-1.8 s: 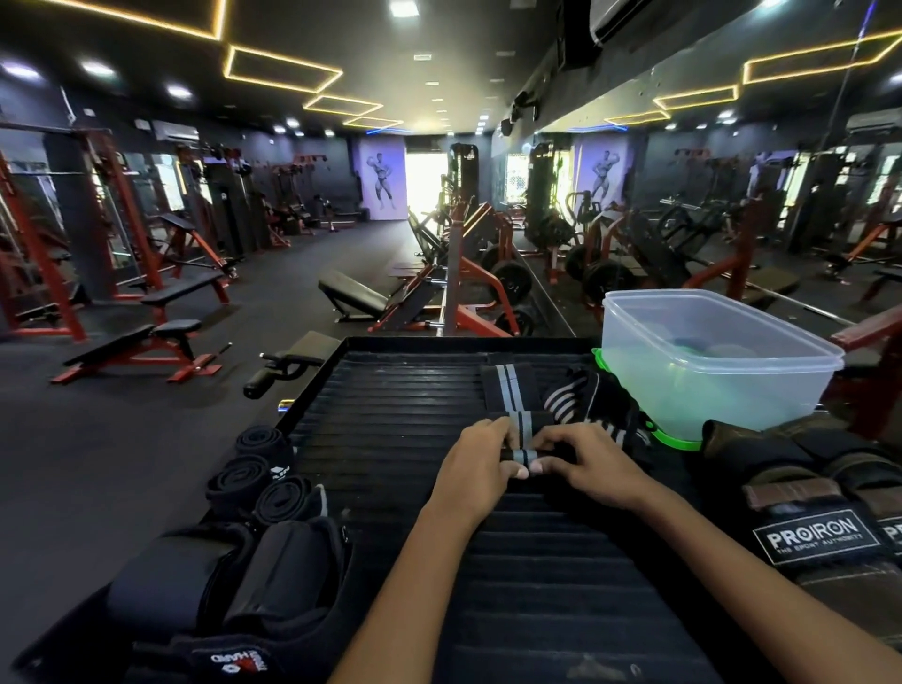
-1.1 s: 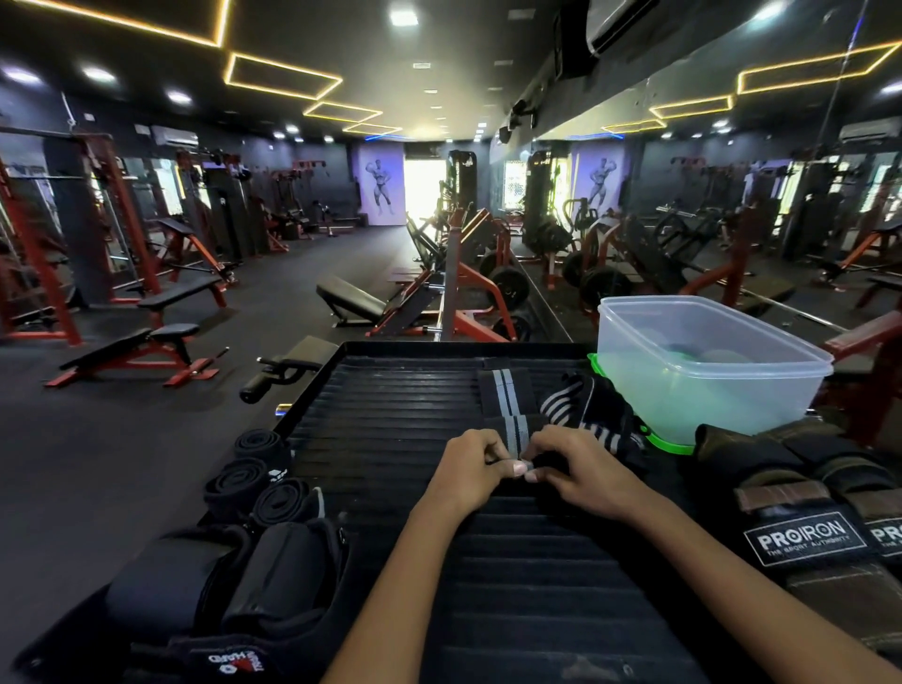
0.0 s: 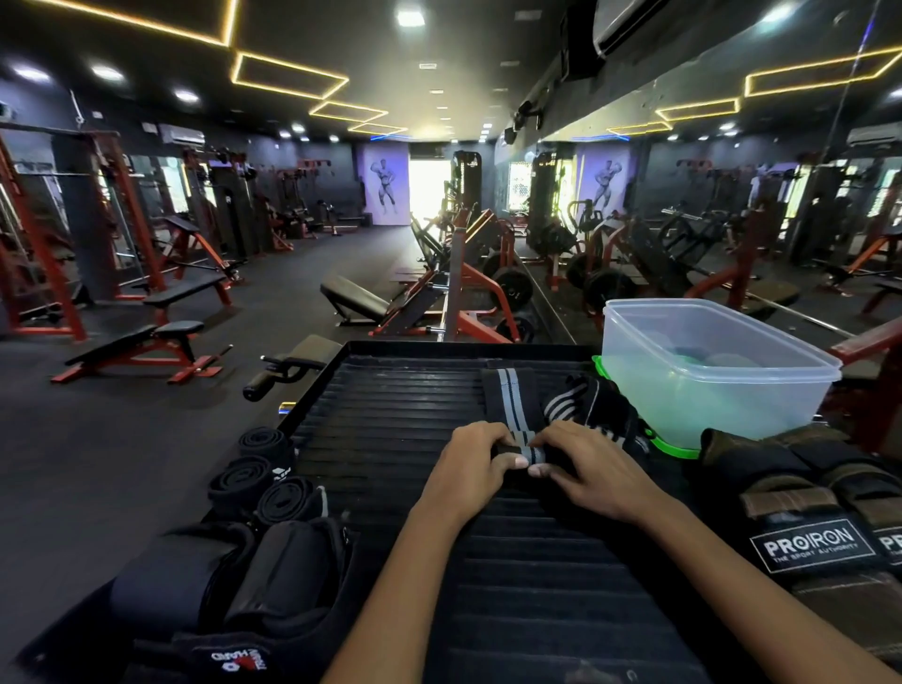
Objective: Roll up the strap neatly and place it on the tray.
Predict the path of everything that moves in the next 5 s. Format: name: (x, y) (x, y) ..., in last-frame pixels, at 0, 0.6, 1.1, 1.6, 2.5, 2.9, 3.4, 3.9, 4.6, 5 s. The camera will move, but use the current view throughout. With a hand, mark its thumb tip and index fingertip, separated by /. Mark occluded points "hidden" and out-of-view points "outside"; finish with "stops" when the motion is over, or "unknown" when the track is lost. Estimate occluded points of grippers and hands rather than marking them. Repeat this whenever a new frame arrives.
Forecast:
black wrist wrap with two grey stripes: (517, 423) (521, 429) (518, 438) (518, 439) (517, 437) (519, 436) (519, 437) stops
left hand: (525, 453)/(516, 452) (516, 472)/(519, 447) (495, 453)/(503, 445) (519, 465)/(516, 460) (517, 481)/(521, 470) (512, 478)/(519, 476) (517, 476)/(520, 460) (518, 474)/(525, 466) (519, 470)/(519, 459) (529, 474)/(522, 444)
right hand: (531, 467)/(532, 445) (529, 472)/(541, 460) (530, 486)/(532, 466) (528, 491)/(529, 461) (524, 481)/(528, 462) (524, 474)/(530, 461) (531, 486)/(541, 468) (529, 487)/(539, 464) (533, 483)/(533, 457) (536, 466)/(533, 448)

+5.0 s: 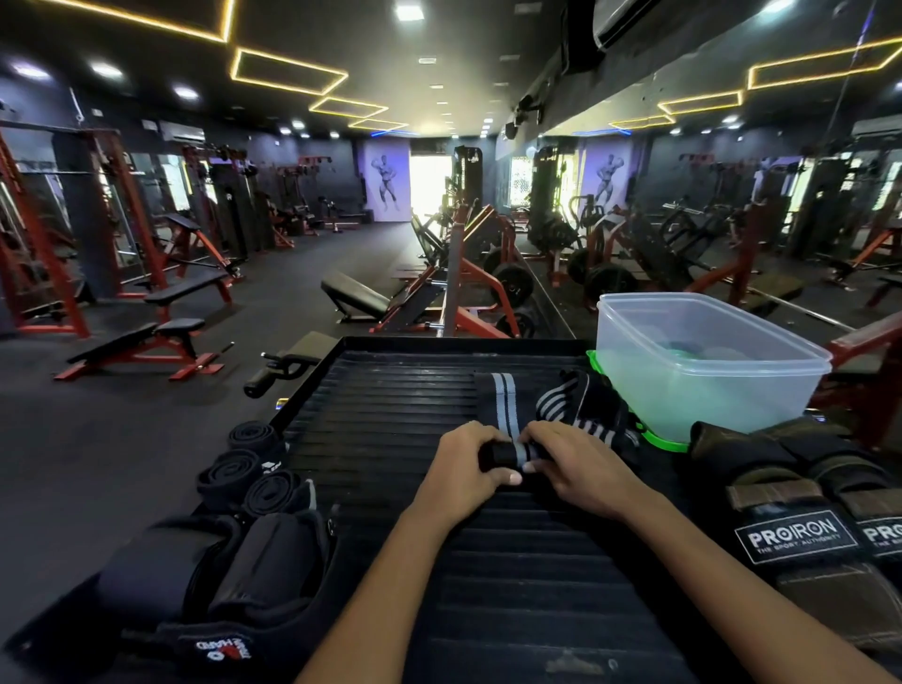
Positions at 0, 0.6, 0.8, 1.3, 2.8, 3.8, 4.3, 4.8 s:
black wrist wrap with two grey stripes: (512, 437) (513, 442) (512, 443) (514, 448) (522, 450) (525, 450) (527, 453) (528, 458)
right hand: (525, 460)/(522, 442) (522, 465)/(521, 442) (519, 481)/(523, 446) (516, 475)/(519, 442) (524, 474)/(524, 441) (525, 478)/(522, 441) (525, 481)/(523, 446) (521, 486)/(523, 447)

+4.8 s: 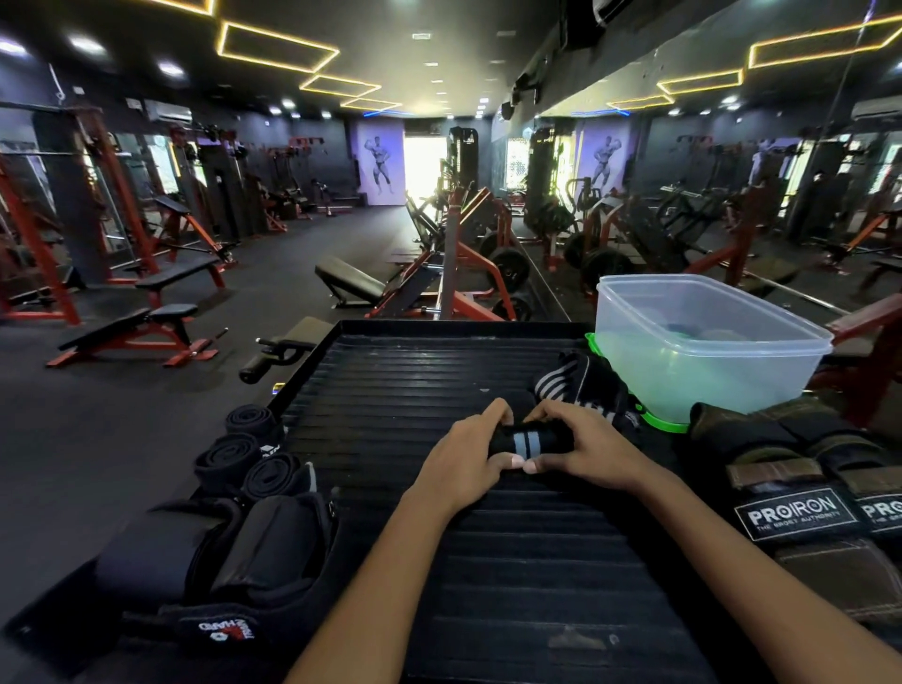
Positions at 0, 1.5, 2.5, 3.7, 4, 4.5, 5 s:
black wrist wrap with two grey stripes: (528, 440) (531, 439) (519, 430) (480, 424) (414, 424) (302, 424) (280, 431)
left hand: (523, 455)/(512, 428) (518, 451)/(511, 430) (506, 393)/(496, 401) (438, 368)/(436, 351) (263, 400)/(267, 385) (232, 457)/(240, 418) (240, 453)/(241, 412)
right hand: (522, 467)/(524, 429) (536, 415)/(567, 427) (504, 450)/(522, 409) (471, 445)/(472, 401) (399, 449)/(408, 399) (293, 455)/(296, 409) (298, 441)/(288, 427)

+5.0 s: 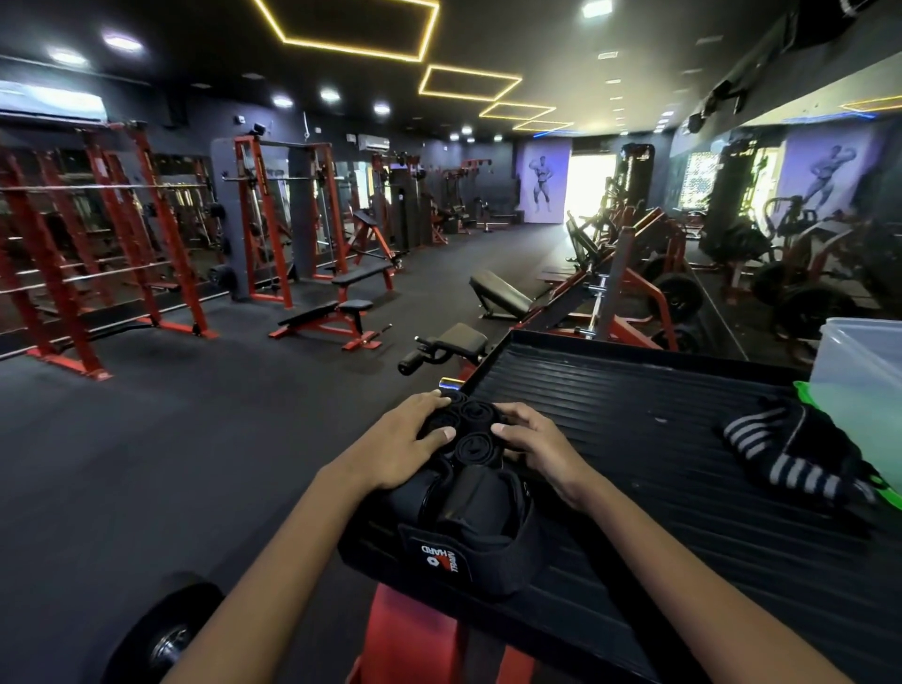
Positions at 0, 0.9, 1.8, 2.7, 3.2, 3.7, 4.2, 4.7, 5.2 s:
black wrist wrap with four grey stripes: (792, 451) (792, 451) (776, 438) (737, 459) (696, 455) (718, 421) (709, 397) (683, 426) (686, 458)
left hand: (451, 426)/(451, 394) (625, 396)/(625, 387) (752, 448)/(734, 433) (679, 388)/(689, 404) (628, 390)/(603, 374) (620, 376)/(605, 363) (638, 362)/(650, 385) (584, 398)/(548, 398) (619, 355)/(605, 351)
right hand: (490, 428)/(483, 414) (640, 439)/(638, 427) (784, 463)/(831, 430) (758, 435)/(754, 403) (748, 521)/(719, 486) (817, 499)/(800, 476) (769, 431)/(777, 403) (867, 407)/(878, 377) (834, 411)/(827, 376)

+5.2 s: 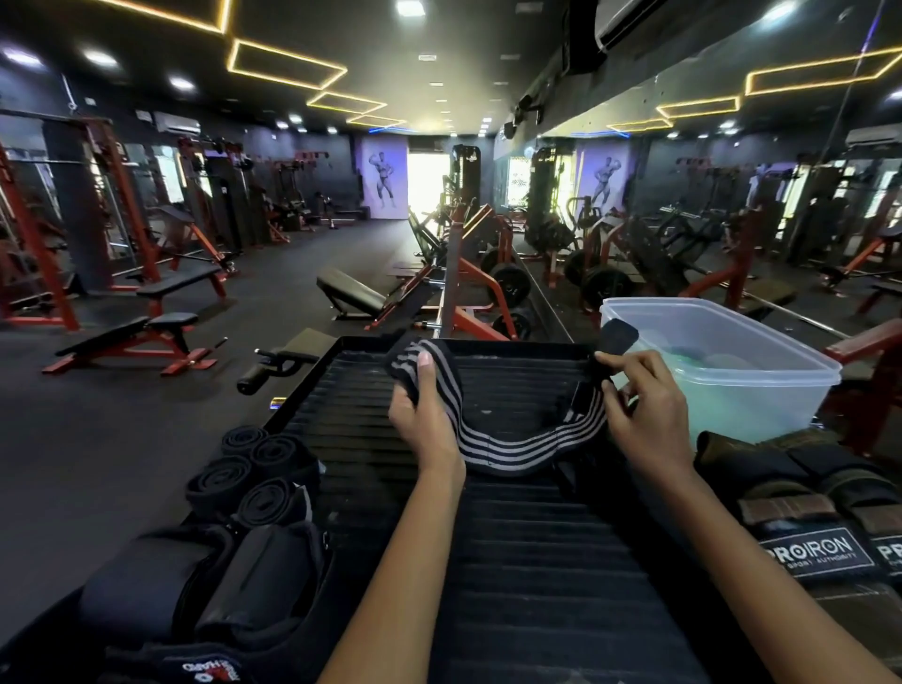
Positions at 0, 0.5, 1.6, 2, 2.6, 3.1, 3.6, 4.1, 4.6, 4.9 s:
black wrist wrap with four grey stripes: (500, 451) (521, 435) (554, 487) (489, 434) (509, 457) (512, 463) (510, 465) (521, 457) stops
left hand: (428, 358)/(418, 354) (482, 402)/(464, 345) (545, 439)/(525, 447) (460, 403)/(468, 363) (514, 406)/(517, 407) (495, 416)/(499, 403) (499, 433)/(497, 431) (508, 432)/(512, 426) (501, 433)/(505, 425) (505, 428)/(512, 418)
right hand: (607, 384)/(599, 354) (533, 350)/(524, 309) (554, 471)/(527, 445) (520, 492)/(510, 467) (526, 436)/(528, 415) (522, 444)/(524, 432) (509, 444)/(506, 417) (520, 425)/(522, 419) (519, 446)/(513, 415) (520, 441)/(514, 415)

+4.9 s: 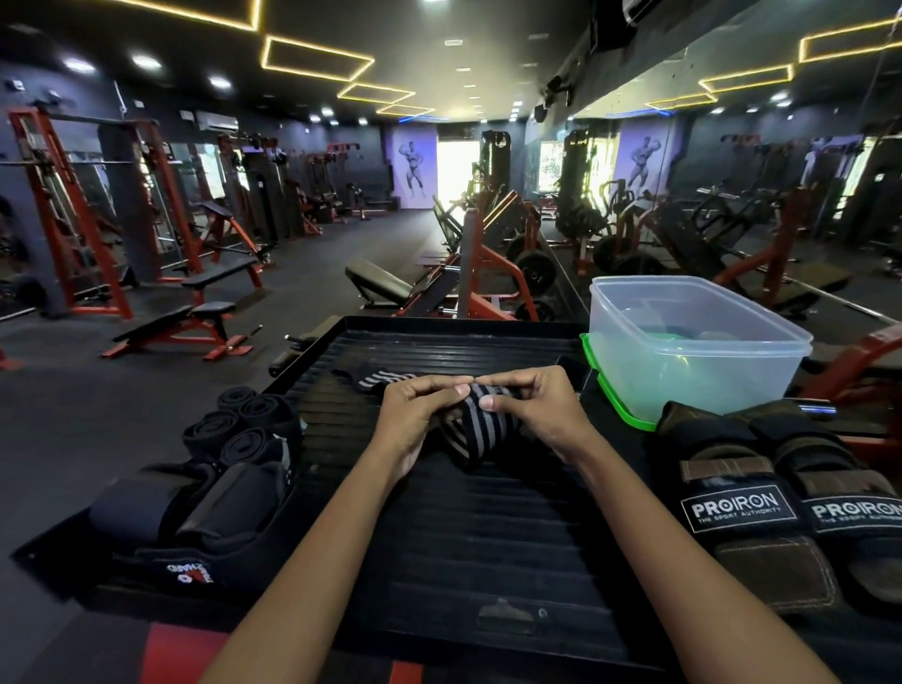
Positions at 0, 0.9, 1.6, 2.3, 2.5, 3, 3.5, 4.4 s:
black wrist wrap with four grey stripes: (478, 417) (476, 414) (481, 405) (480, 402) (465, 416) (477, 442) (488, 414) (490, 412)
left hand: (465, 392)/(472, 383) (477, 389)/(474, 383) (468, 381)/(462, 393) (481, 379)/(469, 396) (438, 395)/(418, 416) (456, 410)/(455, 385) (480, 393)/(471, 390) (481, 403)/(477, 399)
right hand: (480, 404)/(477, 381) (487, 385)/(482, 378) (502, 377)/(495, 382) (489, 398)/(490, 382) (485, 409)/(486, 397) (479, 448)/(484, 436) (482, 412)/(492, 388) (506, 389)/(493, 389)

